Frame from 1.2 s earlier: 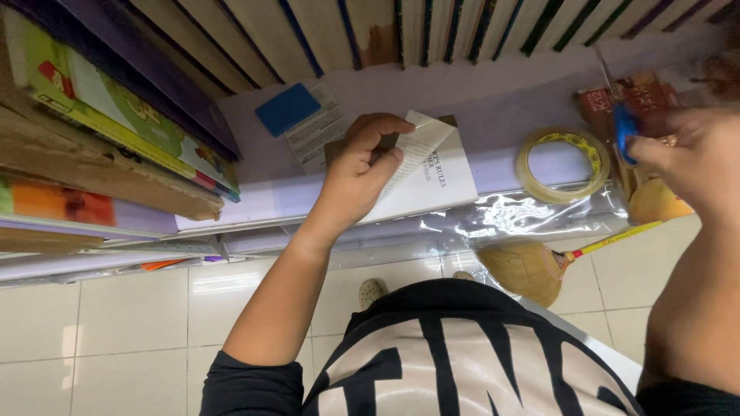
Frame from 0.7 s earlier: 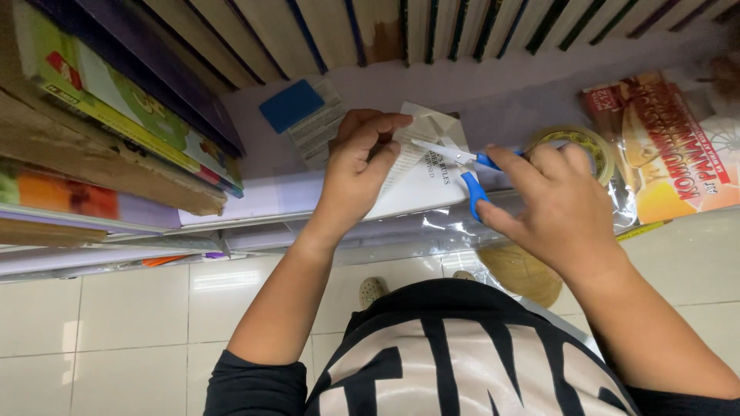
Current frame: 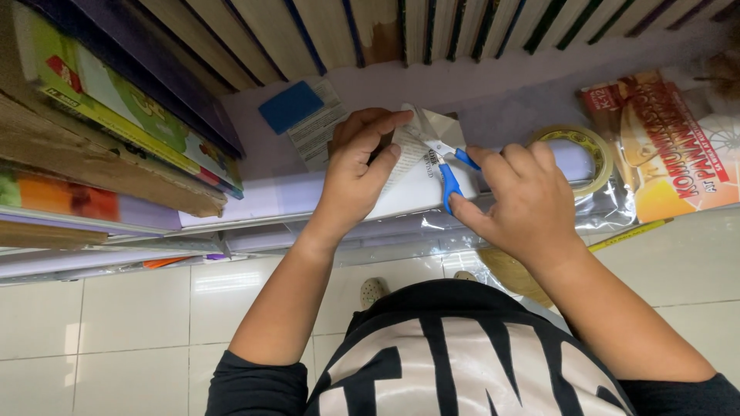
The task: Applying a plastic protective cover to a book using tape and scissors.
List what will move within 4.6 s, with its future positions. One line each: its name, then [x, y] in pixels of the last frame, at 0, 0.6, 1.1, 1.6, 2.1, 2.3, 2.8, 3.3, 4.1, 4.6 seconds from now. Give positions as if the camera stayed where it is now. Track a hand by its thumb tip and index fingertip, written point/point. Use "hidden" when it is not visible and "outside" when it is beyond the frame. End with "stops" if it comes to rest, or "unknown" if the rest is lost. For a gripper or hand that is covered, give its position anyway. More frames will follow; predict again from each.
blue-handled scissors: [443, 158] [453, 173] [445, 157] [439, 159] [436, 156] [435, 152] [599, 122] [629, 149] stops
tan paperback book with clear plastic cover: [408, 166] [409, 168] [411, 167] [412, 166] [411, 168] [412, 170] [399, 171] [399, 171] [405, 168] [430, 158]
left hand: [397, 151]/[408, 119] [395, 151]/[405, 118] [402, 154]/[409, 122] [399, 154]/[416, 124] [401, 157]/[412, 128] [405, 158]/[418, 134] [470, 232]/[479, 226] [477, 267]/[487, 261] [361, 229]/[362, 197] [405, 204]/[382, 163]
right hand: [454, 200]/[473, 154] [465, 215]/[485, 167] [452, 197]/[474, 154] [442, 199]/[468, 165] [446, 193]/[459, 167] [447, 189]/[458, 163] [603, 145]/[618, 118] [586, 155]/[591, 135] [492, 171]/[497, 146] [513, 170]/[449, 184]

